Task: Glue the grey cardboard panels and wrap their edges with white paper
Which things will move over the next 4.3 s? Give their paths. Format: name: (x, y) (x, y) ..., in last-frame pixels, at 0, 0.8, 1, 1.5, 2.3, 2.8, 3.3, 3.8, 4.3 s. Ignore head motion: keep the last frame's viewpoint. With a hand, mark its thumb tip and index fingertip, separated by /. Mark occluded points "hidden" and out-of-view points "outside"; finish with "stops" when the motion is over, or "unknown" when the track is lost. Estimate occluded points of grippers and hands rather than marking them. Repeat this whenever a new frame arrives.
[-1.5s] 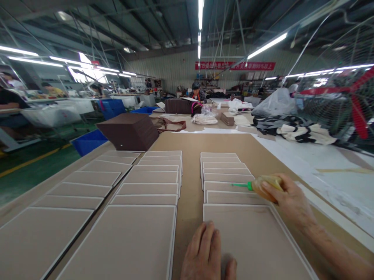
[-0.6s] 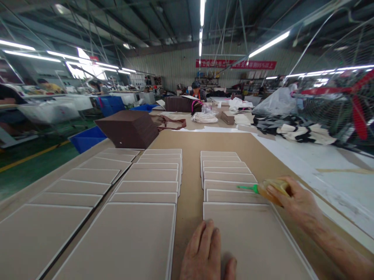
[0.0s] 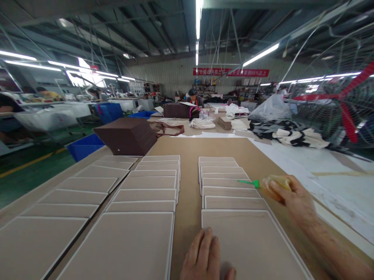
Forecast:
glue squeeze bottle with green nozzle: (273, 187) (277, 190) (270, 189) (240, 183) (274, 187) (234, 183) (252, 180) (269, 178) (256, 176)
right hand: (270, 182)/(273, 183) (273, 185)/(279, 185) (266, 185)/(271, 183) (235, 182)/(238, 180) (268, 184)/(275, 183) (230, 182)/(233, 180) unknown

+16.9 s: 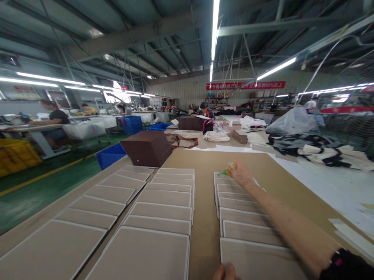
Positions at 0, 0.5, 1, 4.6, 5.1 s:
glue squeeze bottle with green nozzle: (231, 169) (221, 167) (211, 166) (178, 161) (209, 171)

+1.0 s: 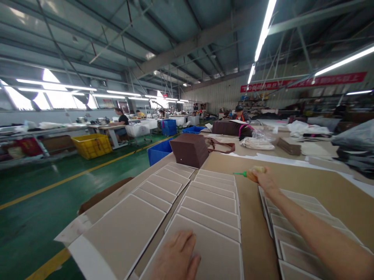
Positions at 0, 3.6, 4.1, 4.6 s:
glue squeeze bottle with green nozzle: (256, 174) (219, 164) (255, 179) (252, 179)
right hand: (253, 169)/(257, 170) (216, 161)/(220, 160) (251, 175)/(256, 177) (248, 175)/(251, 177)

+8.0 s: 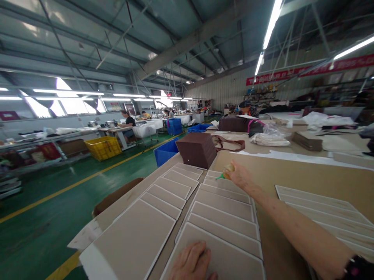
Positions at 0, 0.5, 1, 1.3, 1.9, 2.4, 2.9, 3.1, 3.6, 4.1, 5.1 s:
glue squeeze bottle with green nozzle: (229, 171) (245, 174) (263, 176) (278, 187) (268, 189) (245, 182) (224, 175) (224, 176) (254, 183) (276, 192) (245, 189)
right hand: (226, 169)/(230, 166) (240, 171)/(244, 170) (259, 173)/(265, 176) (274, 182)/(280, 185) (263, 184)/(269, 185) (243, 179)/(246, 180) (221, 173)/(224, 173) (222, 174)/(225, 173) (250, 180)/(254, 179) (272, 186)/(278, 190) (242, 186)/(245, 186)

